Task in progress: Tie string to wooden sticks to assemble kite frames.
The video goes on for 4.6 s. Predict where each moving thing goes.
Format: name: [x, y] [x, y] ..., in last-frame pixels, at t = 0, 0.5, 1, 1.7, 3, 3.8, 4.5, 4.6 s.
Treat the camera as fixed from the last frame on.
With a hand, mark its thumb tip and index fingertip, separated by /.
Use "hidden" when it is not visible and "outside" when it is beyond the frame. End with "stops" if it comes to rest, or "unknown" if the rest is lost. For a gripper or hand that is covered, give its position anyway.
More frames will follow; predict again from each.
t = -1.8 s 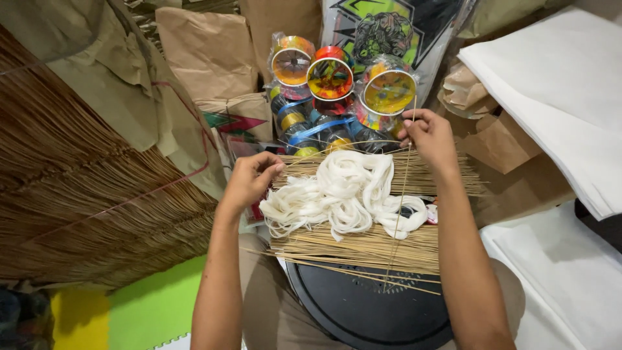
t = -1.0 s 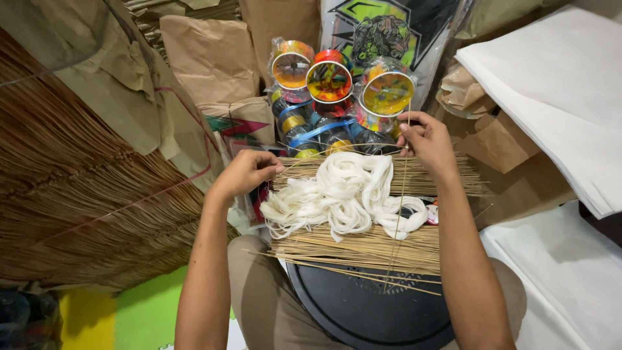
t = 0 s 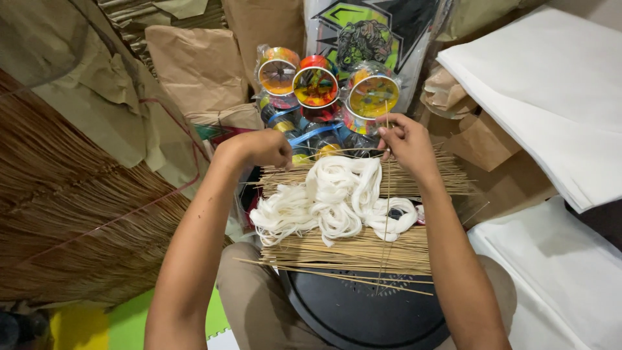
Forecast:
kite frame of thin crossed sticks and string: [389, 185] [385, 185] [383, 182] [378, 183] [374, 183] [380, 185] stops
left hand: [286, 166]/[288, 169] [311, 146]/[308, 157] [322, 131]/[320, 141] [341, 120]/[341, 121] [363, 108]/[356, 109] [357, 110]/[362, 112] [354, 108]/[359, 107] [355, 108]/[359, 106]
right hand: [381, 131]/[376, 120] [377, 132]/[372, 122] [373, 133]/[368, 122] [366, 136]/[362, 124] [362, 139]/[356, 126] [360, 128]/[356, 123] [357, 130]/[352, 128] [354, 126]/[350, 124]

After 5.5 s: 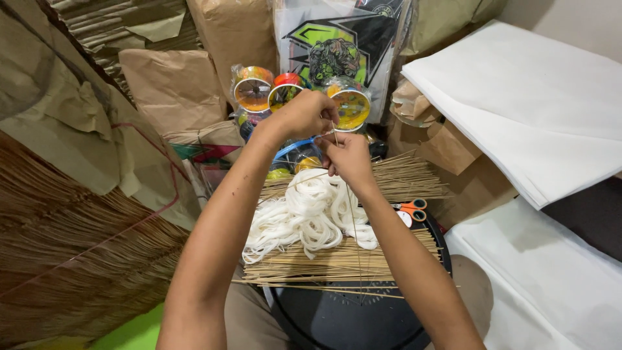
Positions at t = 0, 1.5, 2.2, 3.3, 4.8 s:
left hand: [331, 127]/[334, 125] [320, 89]/[299, 89] [313, 141]/[315, 141] [317, 136]/[319, 115] [315, 136]/[322, 116]
right hand: [319, 142]/[316, 143] [312, 147]/[321, 163] [313, 151]/[312, 156] [313, 147]/[309, 155] [314, 144]/[312, 170]

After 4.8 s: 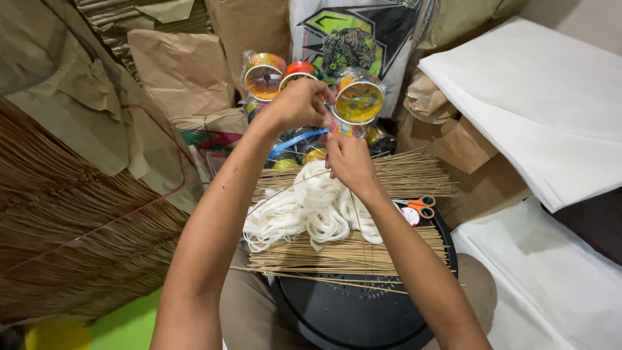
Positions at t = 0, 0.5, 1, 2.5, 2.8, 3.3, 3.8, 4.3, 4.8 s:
kite frame of thin crossed sticks and string: [352, 194] [346, 193] [348, 192] [373, 159] [375, 158] [375, 157] [378, 158] [388, 156] [401, 142]
left hand: [327, 129]/[335, 108] [324, 129]/[333, 111] [337, 122]/[342, 106] [365, 58]/[376, 51] [376, 49]/[384, 51] [366, 54]/[378, 55] [373, 49]/[383, 50] [380, 52]/[384, 45] [326, 62]/[329, 51]
right hand: [326, 136]/[323, 163] [331, 168]/[323, 164] [334, 165]/[332, 161] [378, 201]/[384, 183] [369, 185]/[365, 179] [392, 151]/[408, 140] [381, 71]/[374, 65] [376, 70]/[379, 71] [403, 43]/[404, 45]

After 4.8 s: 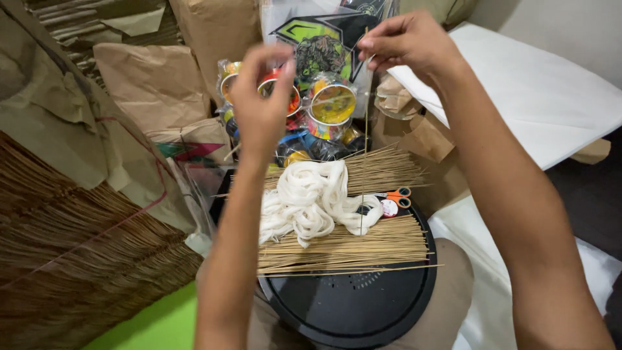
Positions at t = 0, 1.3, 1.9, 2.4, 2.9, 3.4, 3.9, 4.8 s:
kite frame of thin crossed sticks and string: [366, 136] [341, 187] [336, 229] [335, 239] [336, 239] [335, 241] [337, 240] [337, 237]
left hand: [289, 64]/[292, 54] [341, 234]/[342, 232] [340, 271]/[341, 273] [339, 275]/[340, 274] [337, 241]/[333, 229] [341, 226]/[343, 223] [319, 196]/[320, 191] [317, 169]/[316, 166]
right hand: [360, 45]/[361, 47] [341, 102]/[337, 97] [327, 151]/[325, 154] [327, 162]/[324, 164] [326, 168]/[324, 163] [325, 173]/[323, 167] stops

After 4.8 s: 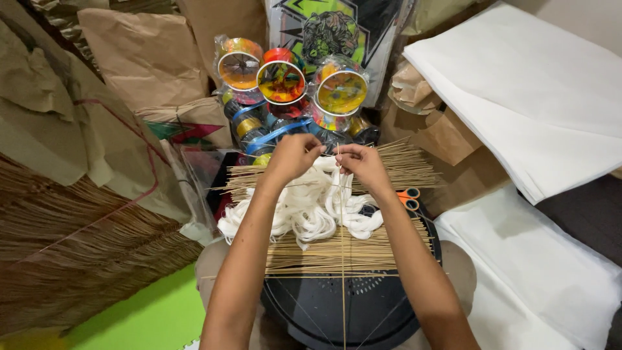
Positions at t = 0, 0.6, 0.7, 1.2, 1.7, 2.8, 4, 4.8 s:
left hand: [324, 152]/[322, 149] [315, 191]/[318, 184] [312, 194]/[317, 188] [304, 194]/[308, 182] [347, 235]/[348, 225] [344, 229]/[348, 222] [307, 218]/[310, 205] [342, 191]/[343, 186]
right hand: [336, 158]/[335, 150] [340, 158]/[337, 147] [340, 163]/[335, 150] [349, 194]/[343, 192] [353, 178]/[349, 173] [339, 208]/[340, 199] [349, 202]/[350, 194] [343, 202]/[345, 193]

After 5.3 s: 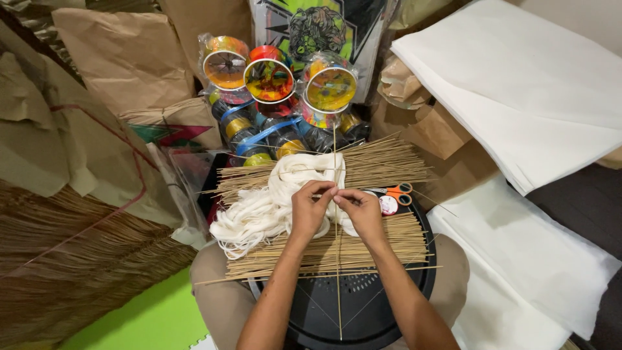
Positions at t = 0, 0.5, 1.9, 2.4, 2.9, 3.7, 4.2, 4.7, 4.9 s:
kite frame of thin crossed sticks and string: [336, 214] [339, 215] [339, 213] [336, 208] [342, 206] stops
left hand: [335, 189]/[335, 184] [316, 193]/[317, 185] [224, 203]/[226, 199] [215, 216]/[219, 212] [214, 208]/[215, 205] [224, 213]/[224, 194] [222, 207]/[226, 207] stops
right hand: [333, 198]/[335, 190] [335, 196]/[337, 190] [301, 183]/[301, 170] [234, 205]/[229, 205] [238, 205]/[234, 205] stops

